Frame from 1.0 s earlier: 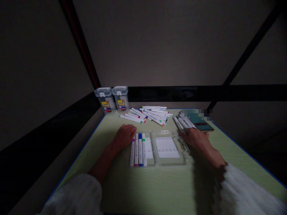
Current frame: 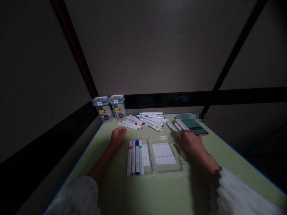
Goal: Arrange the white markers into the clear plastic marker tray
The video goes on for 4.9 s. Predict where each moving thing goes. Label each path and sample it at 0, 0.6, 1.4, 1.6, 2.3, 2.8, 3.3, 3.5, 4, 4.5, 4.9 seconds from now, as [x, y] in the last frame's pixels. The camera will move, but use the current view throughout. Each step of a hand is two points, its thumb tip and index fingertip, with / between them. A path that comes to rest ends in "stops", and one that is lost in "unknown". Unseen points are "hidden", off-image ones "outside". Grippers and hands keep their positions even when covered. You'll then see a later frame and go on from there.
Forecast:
white marker with green ends: [128, 126] [128, 126] [128, 127] [127, 127] [124, 131] [132, 118] [138, 134] [139, 136] [140, 137] stops
left hand: [127, 130]/[127, 131] [128, 131]/[128, 124] [129, 131]/[130, 126] [128, 131]/[130, 126] [127, 132]/[128, 132] [134, 121]/[132, 119] [139, 130]/[138, 130] [139, 131]/[140, 131] [140, 133]/[140, 132] [141, 134]/[139, 132] [141, 134]/[139, 130]
right hand: [177, 138]/[182, 137] [170, 136]/[172, 139] [161, 142]/[163, 146] [160, 143]/[162, 146] [161, 144]/[162, 147] [161, 143]/[162, 147] [160, 144]/[161, 149] [158, 145]/[159, 150] [156, 149]/[155, 154] [151, 153]/[155, 154] [152, 152]/[155, 155]

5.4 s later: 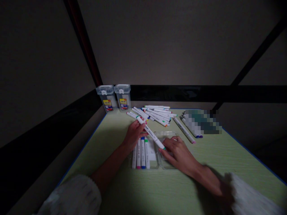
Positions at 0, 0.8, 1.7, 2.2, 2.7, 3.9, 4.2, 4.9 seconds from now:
white marker with green ends: [151, 133] [152, 143] [152, 150] [152, 149] [152, 150] [152, 144] [151, 140] [151, 139]
left hand: [148, 123]/[146, 121] [151, 131]/[148, 122] [150, 137]/[148, 129] [151, 138]/[149, 129] [151, 138]/[149, 129] [150, 133]/[148, 126] [151, 131]/[145, 122] [150, 128]/[143, 121]
right hand: [159, 149]/[163, 153] [157, 165]/[163, 164] [154, 174]/[151, 158] [155, 175]/[149, 159] [154, 175]/[149, 160] [158, 168]/[154, 162] [159, 164]/[154, 162] [160, 162]/[154, 157]

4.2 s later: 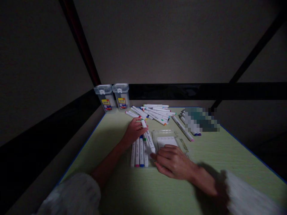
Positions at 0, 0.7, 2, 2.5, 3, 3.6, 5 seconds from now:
white marker with green ends: [149, 139] [149, 137] [152, 132] [154, 133] [167, 123] [179, 121] [180, 124]
left hand: [148, 129]/[143, 121] [147, 126]/[141, 120] [141, 122]/[136, 122] [144, 123]/[139, 122] [139, 121]/[137, 121] [143, 129]/[142, 128] [136, 130]/[137, 131]
right hand: [156, 162]/[152, 160] [157, 159]/[152, 155] [163, 142]/[164, 141] [162, 143]/[167, 146] [172, 132]/[177, 136] [184, 128]/[188, 132] [187, 132]/[194, 135]

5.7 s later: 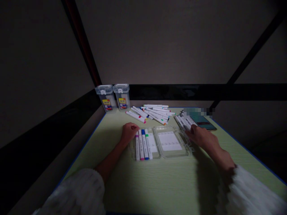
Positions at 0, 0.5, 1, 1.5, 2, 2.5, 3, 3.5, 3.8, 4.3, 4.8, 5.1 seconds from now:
white marker with bright pink ends: [136, 117] [136, 117] [136, 117] [136, 117] [138, 116] [137, 116] [135, 117] [134, 118] [134, 119] [137, 110] [148, 116] [150, 120]
left hand: [138, 128]/[139, 129] [138, 128]/[140, 129] [139, 128]/[140, 129] [138, 125]/[139, 126] [135, 119]/[138, 116] [135, 122]/[140, 117] [135, 121]/[140, 119] [136, 121]/[141, 119] [137, 122]/[141, 120] [137, 112]/[139, 108] [148, 113]/[143, 105] [149, 118]/[145, 106]
right hand: [187, 132]/[192, 133] [187, 132]/[191, 134] [182, 131]/[185, 132] [174, 133]/[174, 136] [173, 133]/[174, 137] [173, 135]/[173, 137] [172, 135]/[172, 138] [172, 136]/[173, 138] [173, 136]/[173, 138] [173, 135]/[174, 138] [169, 136]/[170, 140] [164, 141]/[165, 145]

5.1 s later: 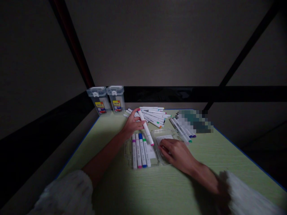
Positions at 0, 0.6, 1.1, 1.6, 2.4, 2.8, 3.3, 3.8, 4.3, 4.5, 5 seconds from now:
white marker with bright pink ends: [146, 127] [149, 135] [150, 137] [151, 141] [150, 147] stops
left hand: [146, 122]/[140, 110] [148, 127]/[145, 118] [149, 127]/[146, 120] [147, 126]/[147, 125] [148, 132]/[148, 131] [148, 132]/[148, 131] [148, 133]/[147, 131] [148, 133]/[147, 131] [148, 133]/[146, 131] [147, 134]/[146, 130] [149, 132]/[147, 131]
right hand: [161, 147]/[162, 152] [155, 155]/[160, 155] [155, 156]/[156, 151] [155, 161]/[151, 152] [153, 167]/[150, 158] [153, 169]/[151, 161] [154, 169]/[151, 162] [153, 169]/[151, 162] [153, 168]/[150, 162] stops

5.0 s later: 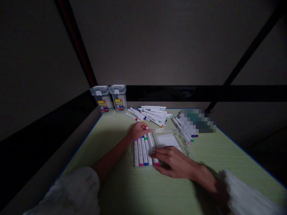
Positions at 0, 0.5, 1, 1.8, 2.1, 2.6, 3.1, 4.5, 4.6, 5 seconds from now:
white marker with bright pink ends: [152, 146] [151, 146] [152, 146] [152, 146] [151, 146] [150, 146] [150, 143] [158, 124] [162, 123] [180, 124]
left hand: [151, 131]/[148, 130] [151, 131]/[148, 130] [151, 132]/[148, 129] [149, 133]/[148, 129] [149, 133]/[148, 129] [147, 133]/[145, 129] [148, 131]/[146, 128] [146, 119]/[144, 114] [145, 118]/[144, 114] [144, 121]/[143, 117]
right hand: [156, 166]/[150, 159] [155, 167]/[149, 159] [154, 167]/[148, 158] [155, 166]/[148, 158] [155, 167]/[148, 158] [154, 166]/[147, 157] [154, 165]/[148, 155] [168, 143]/[165, 144] [170, 141]/[167, 142] [179, 133]/[180, 135]

